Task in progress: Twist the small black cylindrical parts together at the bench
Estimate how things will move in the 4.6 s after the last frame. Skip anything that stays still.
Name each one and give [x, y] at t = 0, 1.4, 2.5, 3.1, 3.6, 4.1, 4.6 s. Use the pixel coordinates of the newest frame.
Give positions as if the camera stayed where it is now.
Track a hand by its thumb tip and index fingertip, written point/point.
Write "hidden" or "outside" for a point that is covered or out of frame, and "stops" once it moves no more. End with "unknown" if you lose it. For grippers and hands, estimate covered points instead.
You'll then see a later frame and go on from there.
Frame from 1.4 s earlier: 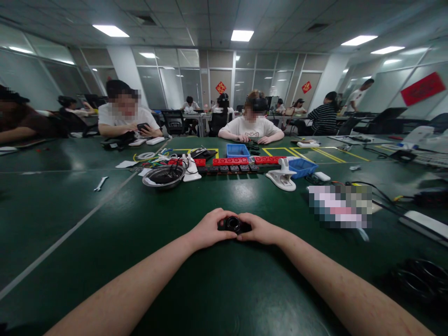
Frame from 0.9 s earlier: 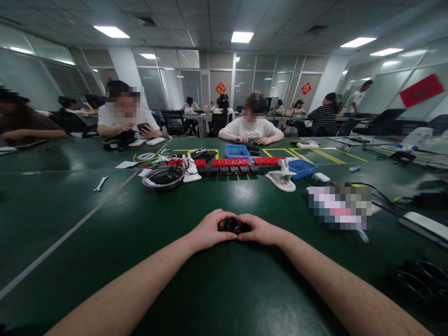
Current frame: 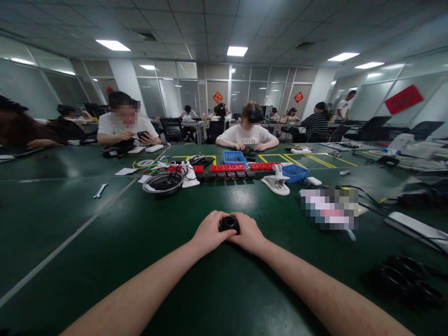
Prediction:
right hand: [228, 236]/[230, 222] [236, 240]/[230, 231] [233, 244]/[230, 232] [232, 243]/[231, 232] [233, 243]/[229, 232] [228, 235]/[235, 226] [232, 242]/[229, 231]

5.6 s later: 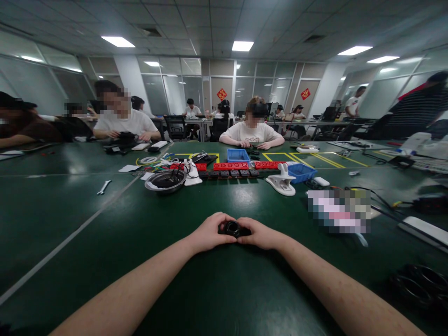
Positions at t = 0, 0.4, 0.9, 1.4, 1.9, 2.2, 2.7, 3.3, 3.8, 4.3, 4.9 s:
left hand: [235, 241]/[236, 224] [237, 241]/[236, 225] [236, 235]/[234, 223] [236, 238]/[237, 221] [238, 238]/[238, 223] [238, 238]/[237, 222] [239, 233]/[233, 221] [236, 242]/[237, 223] [236, 242]/[237, 225] [236, 242]/[237, 225] [237, 231]/[230, 219]
right hand: [238, 242]/[233, 233] [239, 242]/[236, 232] [230, 242]/[231, 224] [236, 242]/[231, 229] [236, 241]/[233, 232] [236, 241]/[233, 232] [232, 237]/[239, 229] [237, 244]/[231, 231] [239, 244]/[233, 233] [240, 243]/[234, 233] [232, 233]/[237, 225]

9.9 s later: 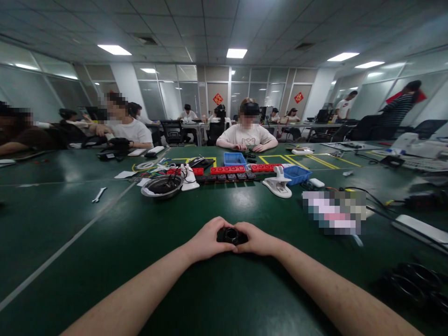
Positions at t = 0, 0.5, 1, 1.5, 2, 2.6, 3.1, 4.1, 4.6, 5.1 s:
right hand: [234, 252]/[231, 238] [234, 252]/[232, 238] [233, 253]/[232, 237] [227, 249]/[230, 229] [233, 251]/[231, 237] [234, 249]/[229, 237] [231, 249]/[236, 236] [234, 249]/[233, 238] [235, 248]/[233, 239] [232, 247]/[237, 236]

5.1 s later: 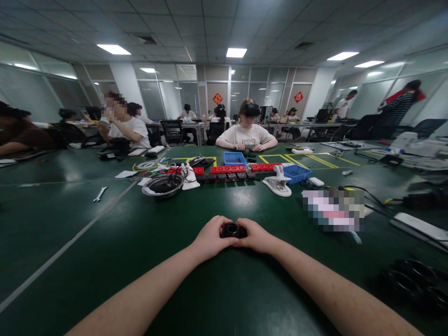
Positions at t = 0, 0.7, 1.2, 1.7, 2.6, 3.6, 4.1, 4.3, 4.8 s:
left hand: [238, 241]/[233, 227] [236, 243]/[234, 227] [234, 242]/[234, 226] [237, 241]/[233, 227] [234, 234]/[233, 221] [236, 237]/[230, 214] [235, 240]/[229, 214] [235, 240]/[229, 213] [232, 236]/[227, 208]
right hand: [233, 244]/[238, 234] [234, 245]/[231, 234] [235, 246]/[233, 235] [233, 246]/[237, 234] [239, 249]/[246, 242] unknown

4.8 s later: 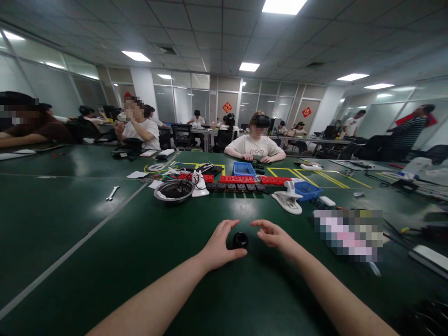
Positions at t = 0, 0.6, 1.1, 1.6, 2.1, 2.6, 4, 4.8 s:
left hand: [246, 252]/[240, 222] [243, 247]/[243, 235] [243, 242]/[237, 233] [243, 246]/[240, 227] [242, 246]/[242, 225] [243, 248]/[242, 233] [243, 256]/[245, 239] [243, 251]/[245, 234]
right hand: [256, 234]/[250, 226] [246, 255]/[243, 244] [241, 251]/[247, 246] [256, 227]/[260, 244] [250, 247]/[243, 232] [240, 256]/[242, 243] [243, 264]/[244, 250] [244, 260]/[243, 247]

